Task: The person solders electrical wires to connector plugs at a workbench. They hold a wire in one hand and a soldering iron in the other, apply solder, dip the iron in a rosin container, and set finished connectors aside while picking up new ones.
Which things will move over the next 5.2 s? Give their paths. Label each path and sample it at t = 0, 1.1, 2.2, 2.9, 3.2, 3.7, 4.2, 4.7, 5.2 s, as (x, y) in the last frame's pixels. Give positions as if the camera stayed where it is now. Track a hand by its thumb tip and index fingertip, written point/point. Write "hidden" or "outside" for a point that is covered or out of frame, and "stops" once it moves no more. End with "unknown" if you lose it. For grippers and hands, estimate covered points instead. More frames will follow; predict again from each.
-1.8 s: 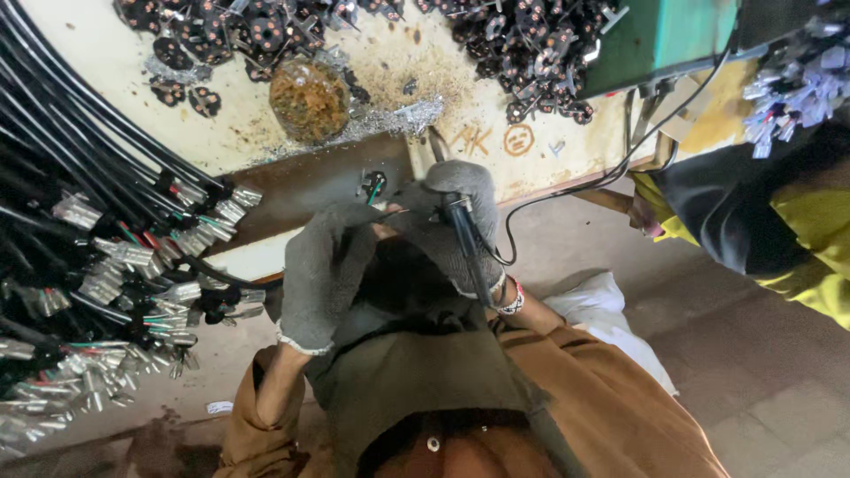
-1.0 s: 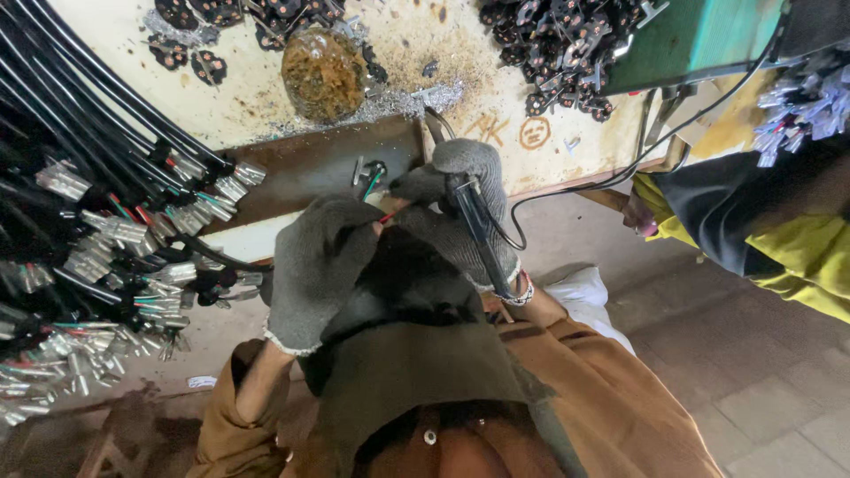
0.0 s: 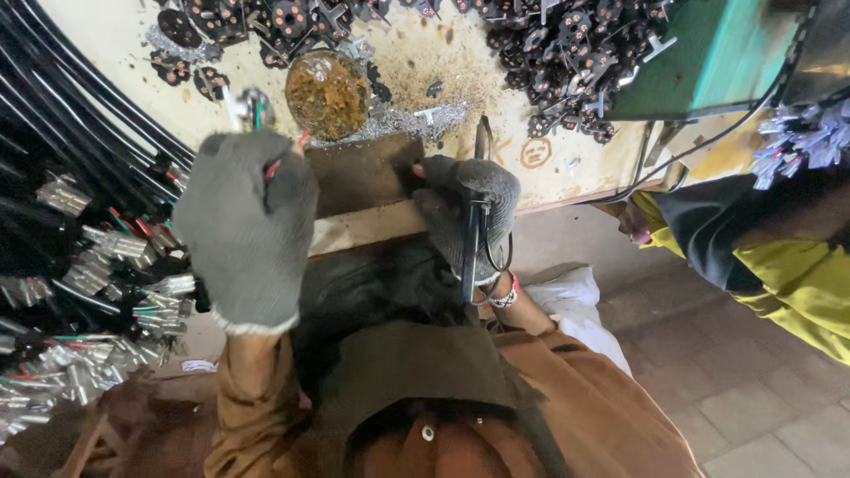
blue-handled soldering iron: (474, 219) (429, 240) (463, 266) (450, 262) (452, 259) (449, 257) (451, 255) (448, 264) (482, 244)
black cable with wired connector: (258, 133) (360, 198) (364, 198) (366, 198) (366, 196) (367, 196) (367, 196) (368, 198) (337, 202)
left hand: (289, 163)/(286, 154) (364, 205)/(359, 192) (369, 202)/(363, 190) (374, 206)/(364, 194) (375, 203)/(366, 195) (374, 205)/(367, 198) (373, 209)/(368, 197) (372, 212)/(369, 198) (345, 209)/(333, 208)
right hand: (429, 190)/(459, 164) (380, 228)/(407, 194) (419, 240)/(427, 226) (405, 248)/(417, 230) (409, 250)/(421, 228) (412, 242)/(414, 229) (415, 230)/(426, 217) (418, 233)/(425, 232) (438, 216)/(442, 213)

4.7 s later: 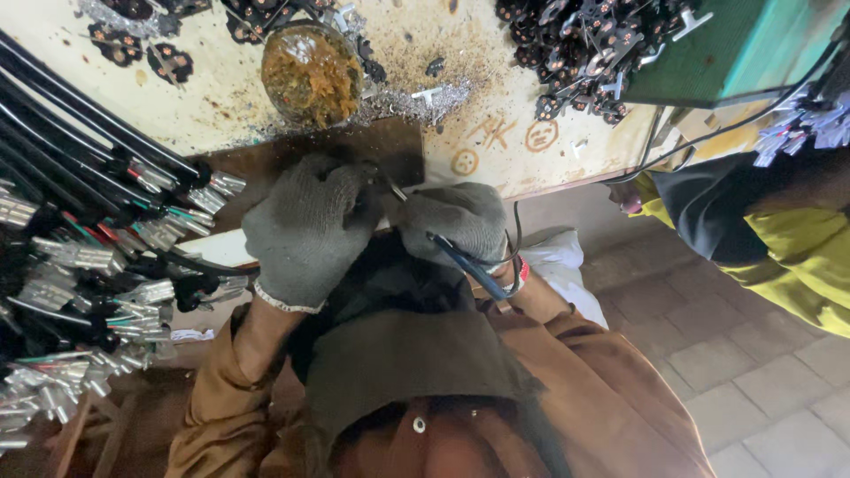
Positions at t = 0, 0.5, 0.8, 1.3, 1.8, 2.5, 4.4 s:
blue-handled soldering iron: (446, 248) (481, 226) (538, 169) (422, 200) (418, 240) (468, 204) (474, 224)
black cable with wired connector: (359, 179) (325, 184) (326, 182) (330, 176) (329, 178) (363, 186) hidden
left hand: (364, 193)/(360, 180) (333, 192)/(320, 192) (333, 191)/(326, 185) (332, 183)/(324, 192) (330, 178)/(327, 189) (367, 202)/(352, 196) (313, 252)/(321, 227)
right hand: (414, 214)/(421, 214) (435, 197)/(439, 192) (484, 82)/(516, 88) (377, 172)/(396, 159) (384, 187)/(384, 171) (418, 182)/(427, 178) (468, 167)/(466, 146)

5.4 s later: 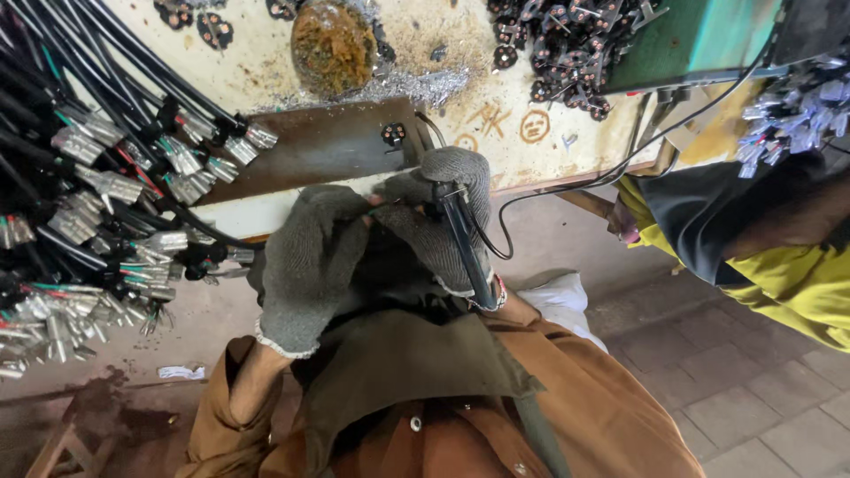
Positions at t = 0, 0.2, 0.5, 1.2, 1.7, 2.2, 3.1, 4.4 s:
blue-handled soldering iron: (454, 219) (445, 244) (454, 227) (440, 187) (434, 200) (459, 235) (444, 238) (450, 230)
black cable with red and green wires: (223, 239) (220, 237) (227, 239) (195, 220) (211, 229) (220, 236) stops
small round black connector: (393, 133) (393, 133) (393, 133) (394, 133) (383, 141) (370, 156) stops
left hand: (361, 222)/(357, 204) (349, 217)/(347, 204) (363, 226)/(360, 215) (305, 103)/(297, 103) (350, 173)/(340, 163) (354, 177)/(350, 164) (369, 172)/(361, 166) (364, 176)/(358, 171)
right hand: (375, 213)/(383, 196) (377, 209)/(392, 203) (375, 204)/(393, 181) (386, 161)/(432, 147) (385, 173)/(412, 151) (426, 207)/(428, 191) (408, 222)/(406, 199) (416, 213)/(422, 186)

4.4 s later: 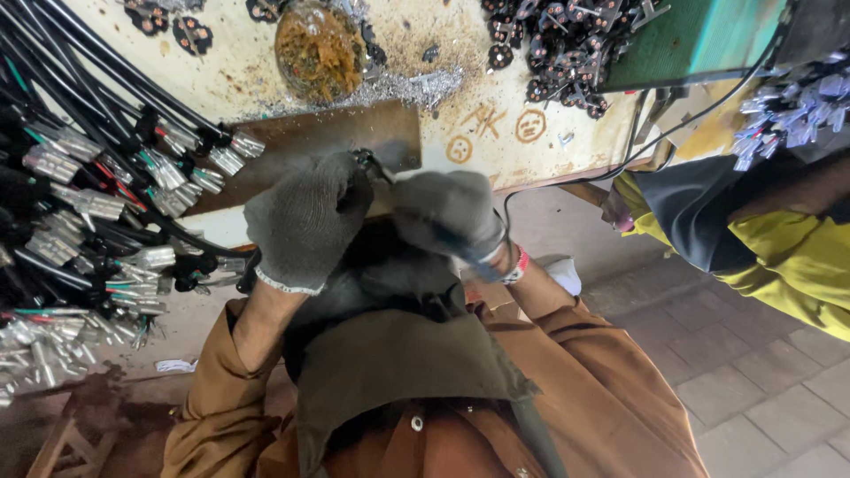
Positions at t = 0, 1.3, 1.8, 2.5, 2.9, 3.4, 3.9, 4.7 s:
blue-handled soldering iron: (445, 232) (414, 185) (433, 222) (452, 207) (453, 197) (454, 194) (468, 199) (426, 204)
small round black connector: (363, 158) (367, 161) (362, 180) (345, 134) (359, 136) (364, 134) (374, 140) (371, 161)
left hand: (356, 178)/(349, 173) (378, 180)/(366, 160) (354, 196)/(344, 189) (346, 189)/(342, 182) (355, 191)/(351, 179) (358, 189)/(355, 179) (357, 181)/(354, 175) (359, 205)/(353, 190)
right hand: (410, 214)/(416, 187) (377, 163)/(394, 130) (379, 221)/(391, 190) (380, 187)/(399, 186) (387, 188)/(396, 157) (396, 186)/(397, 158) (410, 176)/(426, 165) (380, 185)/(403, 163)

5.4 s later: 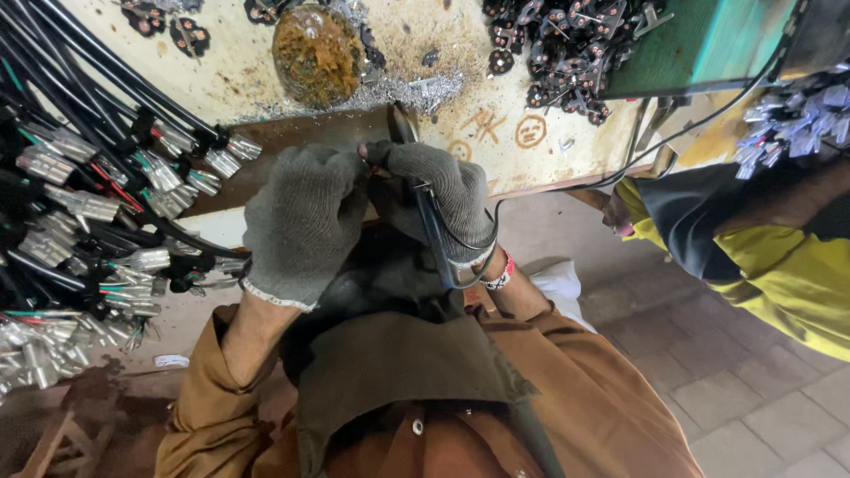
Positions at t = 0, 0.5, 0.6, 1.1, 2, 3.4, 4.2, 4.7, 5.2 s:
blue-handled soldering iron: (426, 206) (448, 205) (464, 236) (454, 237) (440, 245) (491, 201) (450, 192) (433, 184) (515, 242)
black cable with red and green wires: (212, 248) (213, 249) (212, 249) (215, 249) (215, 251) (215, 248) (196, 247) (196, 246) (188, 243)
small round black connector: (368, 158) (369, 164) (369, 164) (371, 166) (367, 163) (364, 162) (336, 162) stops
small round black connector: hidden hidden hidden hidden hidden hidden (396, 154) (393, 134) (386, 125)
left hand: (360, 181)/(350, 173) (360, 178)/(351, 175) (358, 175)/(350, 176) (363, 183)/(351, 179) (364, 184)/(348, 186) (357, 181)/(350, 180) (326, 172)/(320, 184) (328, 172)/(321, 184) (332, 177)/(325, 186)
right hand: (372, 184)/(391, 157) (394, 193)/(416, 170) (412, 203)/(418, 186) (414, 213)/(420, 197) (402, 223)/(403, 216) (433, 191)/(454, 173) (417, 159)/(433, 137) (397, 164)/(406, 144) (434, 209)/(442, 181)

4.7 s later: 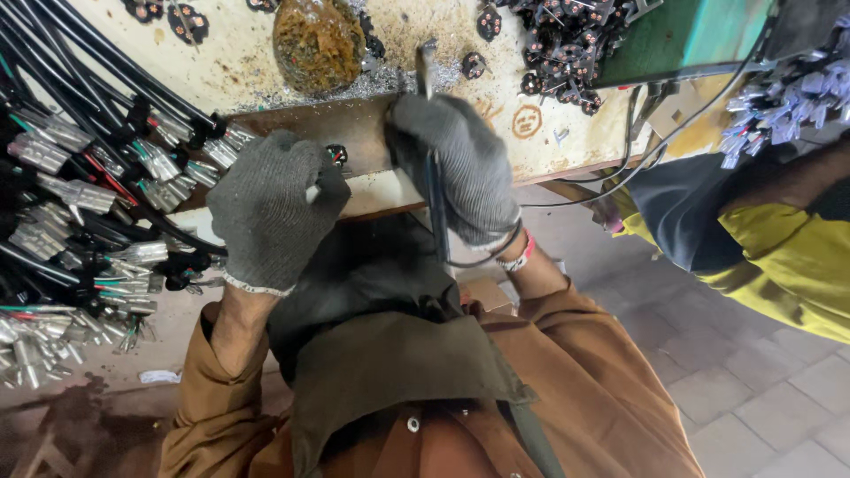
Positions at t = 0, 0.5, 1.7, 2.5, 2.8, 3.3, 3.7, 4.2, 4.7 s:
blue-handled soldering iron: (433, 173) (517, 226) (421, 196) (483, 165) (478, 166) (463, 241) (435, 247) (449, 214) (464, 226)
black cable with red and green wires: (193, 239) (185, 237) (213, 250) hidden hidden hidden hidden hidden hidden
small round black connector: (336, 154) (336, 160) (370, 163) hidden hidden hidden hidden hidden hidden
left hand: (326, 164)/(320, 176) (330, 170)/(324, 178) (374, 189)/(353, 180) unknown
right hand: (395, 155)/(405, 133) (436, 195)/(442, 168) (389, 176)/(404, 161) (452, 138)/(481, 117) (437, 139)/(478, 120) (409, 174)/(435, 160) (381, 196)/(399, 180) (384, 199)/(392, 181) (374, 210)/(382, 193)

